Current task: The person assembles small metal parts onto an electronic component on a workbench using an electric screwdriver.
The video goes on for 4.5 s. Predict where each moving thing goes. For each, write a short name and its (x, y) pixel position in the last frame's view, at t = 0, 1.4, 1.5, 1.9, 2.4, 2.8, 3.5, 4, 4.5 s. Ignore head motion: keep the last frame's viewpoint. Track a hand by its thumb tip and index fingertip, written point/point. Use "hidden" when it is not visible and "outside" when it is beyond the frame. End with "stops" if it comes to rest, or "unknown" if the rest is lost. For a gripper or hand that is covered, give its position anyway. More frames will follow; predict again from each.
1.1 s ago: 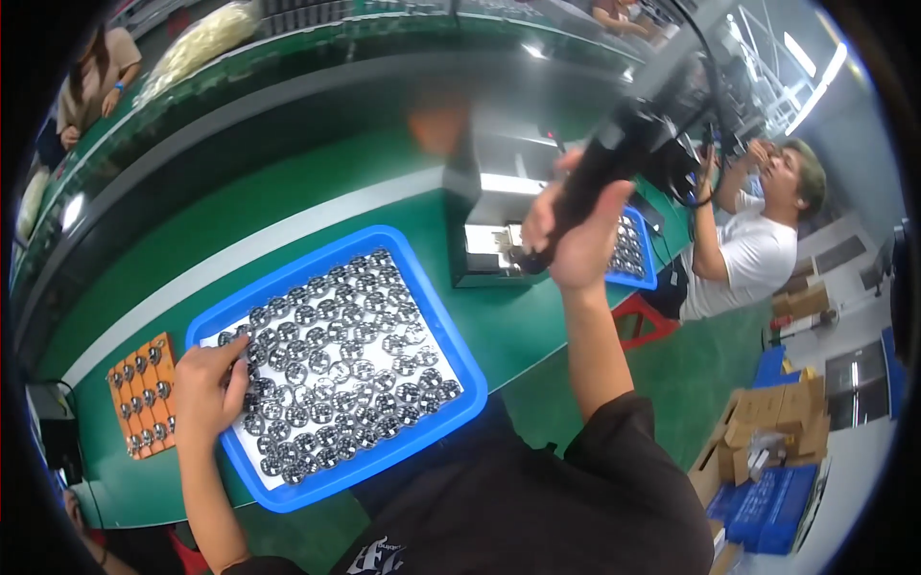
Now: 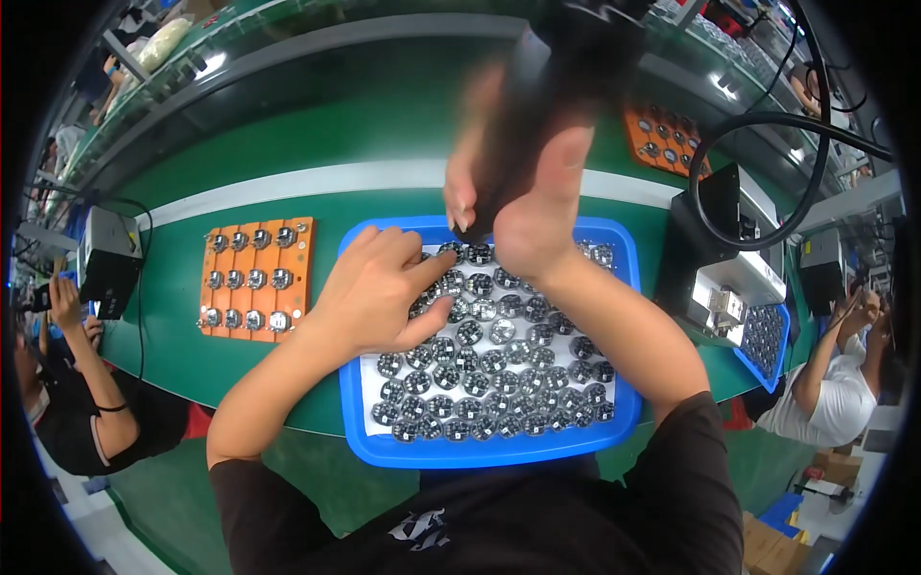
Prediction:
black electric screwdriver: (530, 115) (625, 148) (778, 236) (830, 299) (819, 301) (634, 113) (507, 126) (488, 144) (454, 169)
left hand: (444, 303)/(445, 262) (430, 306)/(435, 261) (430, 305)/(435, 256) (424, 307)/(430, 254) (431, 304)/(431, 252) (443, 308)/(440, 256) (445, 318)/(433, 268) (444, 319)/(430, 275) (450, 314)/(428, 285)
right hand: (601, 137)/(462, 98) (693, 199)/(571, 99) (829, 305)/(708, 160) (861, 321)/(823, 258) (845, 343)/(780, 243) (724, 204)/(510, 72) (557, 155)/(438, 127) (530, 176)/(419, 153) (505, 220)/(404, 157)

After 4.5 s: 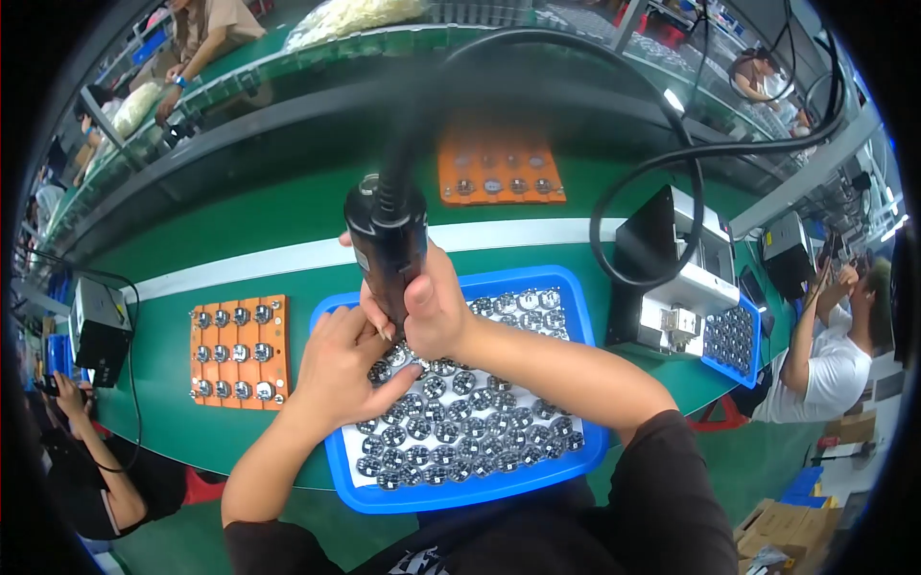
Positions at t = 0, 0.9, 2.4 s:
black electric screwdriver: (389, 252) (385, 241) (661, 380)
orange fixture plate with metal parts: (499, 165) (499, 165) (401, 156)
left hand: (412, 372)/(390, 349) (406, 371)/(395, 338) (364, 130)/(368, 149)
right hand: (429, 296)/(350, 241) (421, 274)/(363, 231) (695, 376)/(659, 351)

